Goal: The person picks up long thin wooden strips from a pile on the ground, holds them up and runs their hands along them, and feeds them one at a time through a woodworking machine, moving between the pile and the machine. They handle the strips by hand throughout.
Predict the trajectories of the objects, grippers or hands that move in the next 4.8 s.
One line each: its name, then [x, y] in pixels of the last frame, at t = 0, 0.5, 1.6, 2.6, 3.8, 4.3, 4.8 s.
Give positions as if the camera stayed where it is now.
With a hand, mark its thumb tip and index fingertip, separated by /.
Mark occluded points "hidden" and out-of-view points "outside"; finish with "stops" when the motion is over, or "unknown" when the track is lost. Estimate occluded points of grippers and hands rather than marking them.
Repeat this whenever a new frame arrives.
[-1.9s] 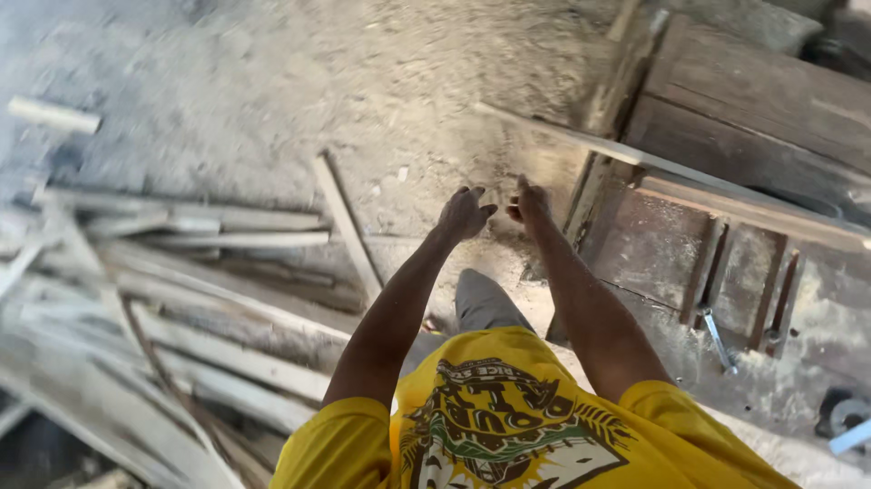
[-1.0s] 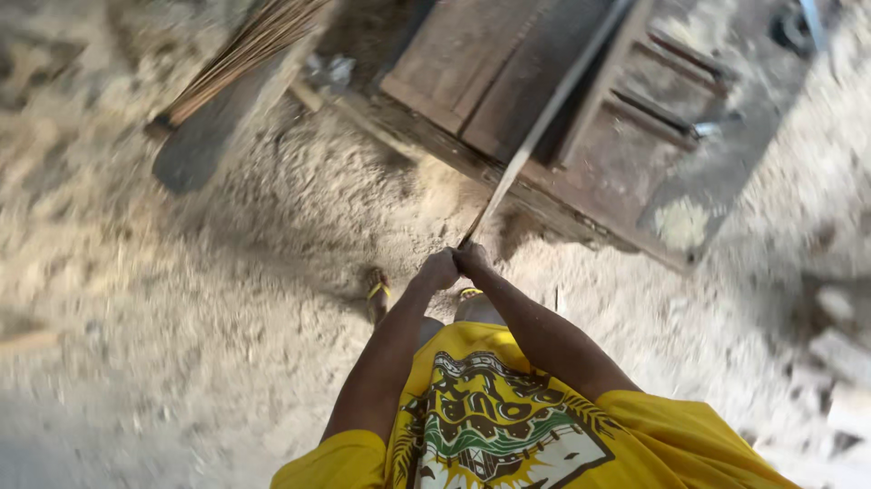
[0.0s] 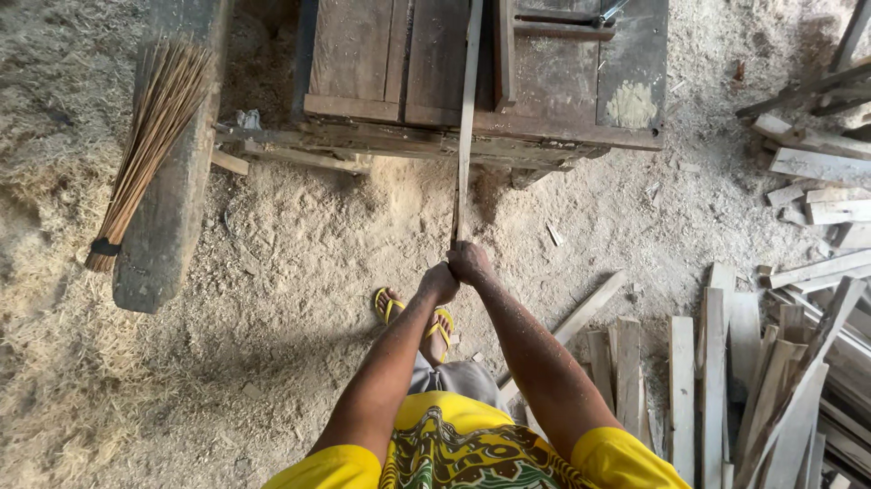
long thin pale wooden strip: [467, 125] [464, 139] [462, 186] [457, 229] [450, 298] [447, 327] [442, 364]
left hand: [459, 274]/[454, 274] [458, 289]/[452, 290] [457, 331]/[448, 331] [455, 373]/[443, 369] [460, 447]/[440, 432] [455, 471]/[434, 460] outside/[432, 487]
right hand: [443, 256]/[444, 254] [442, 274]/[443, 271] [434, 310]/[440, 308] [425, 357]/[432, 352] [415, 432]/[423, 423] [421, 461]/[417, 453] [414, 484]/[422, 482]

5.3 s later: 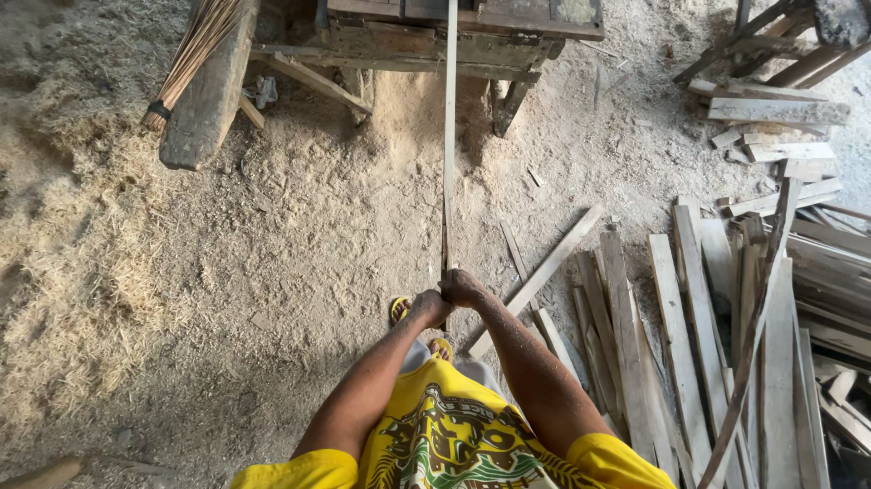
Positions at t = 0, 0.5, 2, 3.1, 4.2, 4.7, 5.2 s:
long thin pale wooden strip: [450, 152] [450, 168] [468, 454] outside outside outside outside
left hand: [468, 299]/[446, 303] [468, 320]/[447, 322] outside outside outside outside outside
right hand: [433, 290]/[433, 288] [434, 309]/[436, 311] outside outside outside outside outside

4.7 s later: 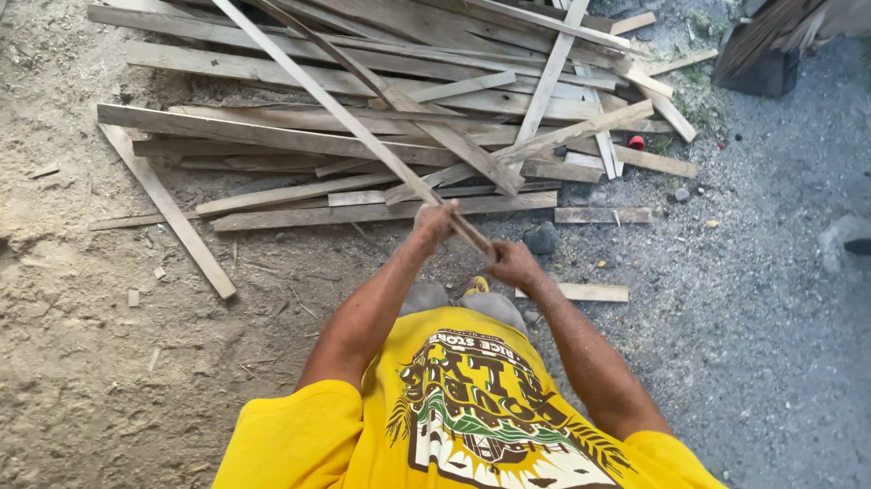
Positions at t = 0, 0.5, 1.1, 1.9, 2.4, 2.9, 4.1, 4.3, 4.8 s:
long thin pale wooden strip: [347, 120] [452, 89] [379, 175] stops
left hand: [462, 192]/[462, 203] [514, 173]/[492, 147] [467, 239]/[462, 234] [293, 313]/[302, 307] [208, 258]/[215, 254] [114, 222]/[130, 222] [178, 206]/[174, 189] [186, 201]/[186, 193] [179, 215]/[180, 201]
right hand: [482, 267]/[480, 248] [516, 162]/[544, 125] [467, 266]/[481, 247] [302, 335]/[315, 308] [212, 276]/[228, 253] [112, 235]/[132, 217] [191, 199]/[196, 187] [203, 199]/[203, 184] [198, 200]/[198, 190]

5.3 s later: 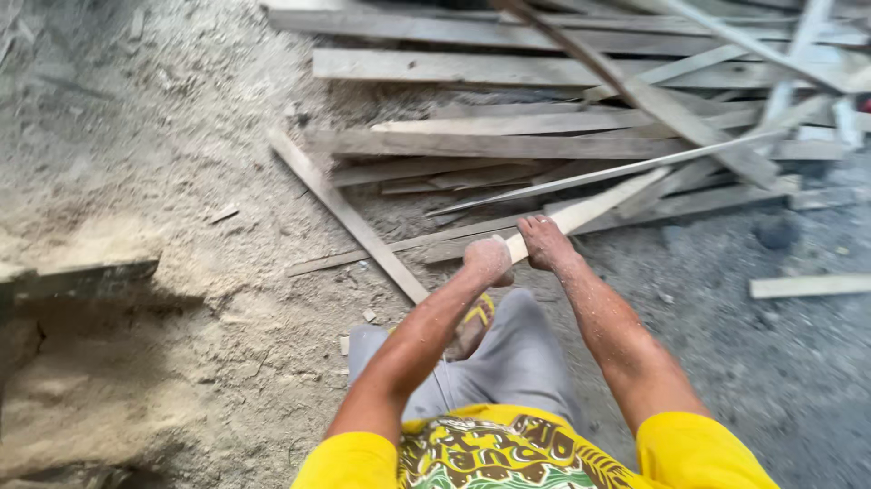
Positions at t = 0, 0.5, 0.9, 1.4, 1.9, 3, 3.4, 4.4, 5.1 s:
long tapered wooden strip with bark edge: [578, 215] [563, 216] [574, 171] [371, 45] [43, 7] outside outside outside outside
left hand: [502, 276]/[497, 259] [550, 160]/[552, 128] [548, 295]/[550, 234] [319, 122]/[281, 91] outside outside outside outside outside
right hand: [532, 244]/[522, 224] [583, 219]/[617, 189] [747, 150]/[789, 43] [233, 21]/outside [79, 86]/[103, 44] outside outside outside outside

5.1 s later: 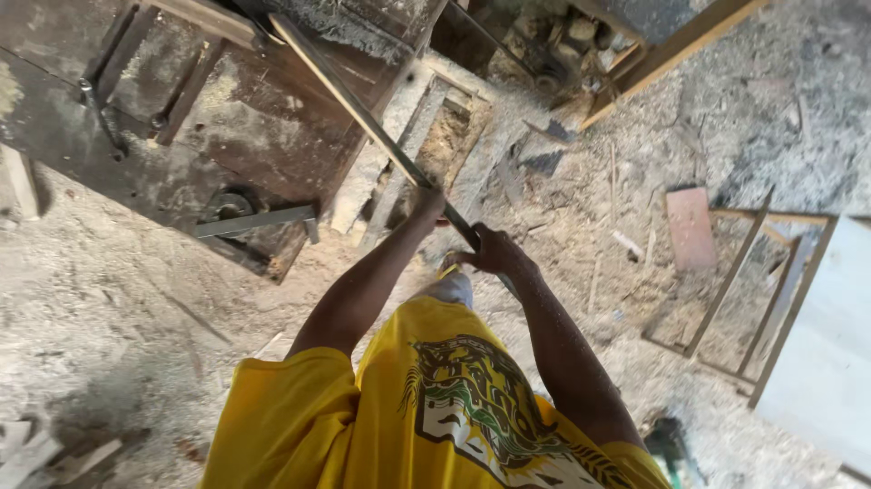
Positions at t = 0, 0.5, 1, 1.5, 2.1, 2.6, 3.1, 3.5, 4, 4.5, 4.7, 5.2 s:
long tapered wooden strip with bark edge: [415, 177] [419, 124] [480, 141] [497, 150] [484, 161] [472, 169] [467, 169] [459, 169] [449, 163] [439, 156] [431, 153] [430, 150]
left hand: [443, 175]/[444, 192] [494, 149]/[482, 161] [520, 147]/[513, 157] [523, 149]/[517, 158] [526, 174]/[514, 188] [522, 188]/[517, 203] [514, 187]/[510, 201] [505, 188]/[501, 202] [496, 183]/[496, 199] [491, 178]/[487, 192] [484, 177]/[481, 192] [479, 169]/[475, 185]
right hand: [457, 256]/[475, 235] [518, 215]/[527, 207] [562, 205]/[564, 195] [587, 200]/[594, 219] [571, 204]/[583, 228] [554, 220]/[564, 240] [549, 219]/[560, 240] [540, 219]/[554, 239] [532, 215]/[551, 236] [521, 209]/[539, 227] [516, 210]/[536, 229] [510, 202]/[527, 221]

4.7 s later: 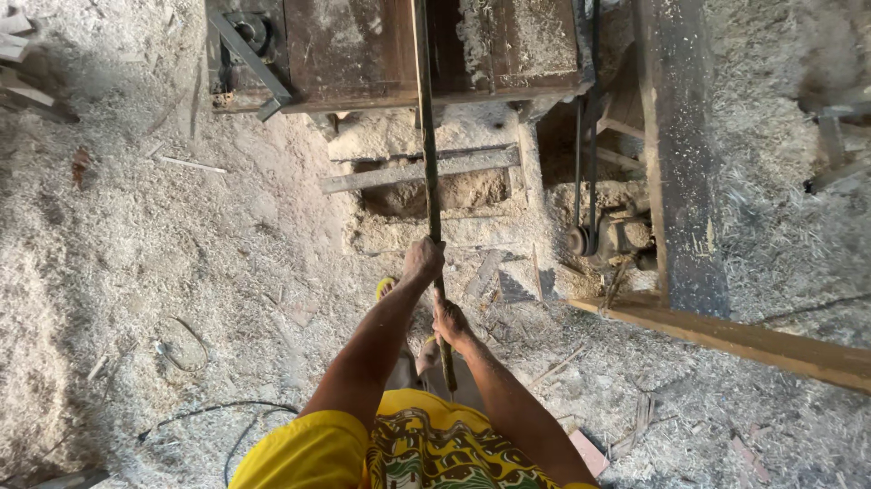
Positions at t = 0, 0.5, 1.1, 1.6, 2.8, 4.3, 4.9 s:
long tapered wooden strip with bark edge: [431, 177] [433, 174] [431, 157] [431, 141] [425, 88] [421, 34] [423, 10]
left hand: [448, 238]/[436, 246] [451, 228]/[438, 237] [446, 211]/[434, 220] [444, 197]/[432, 205] [438, 159]/[430, 174] [425, 155]/[415, 158] [424, 171]/[442, 143]
right hand: [434, 284]/[432, 315] [437, 274]/[435, 302] [433, 257]/[432, 289] [432, 243]/[430, 275] [425, 203]/[424, 235] [427, 147]/[423, 189] [427, 142]/[436, 169]

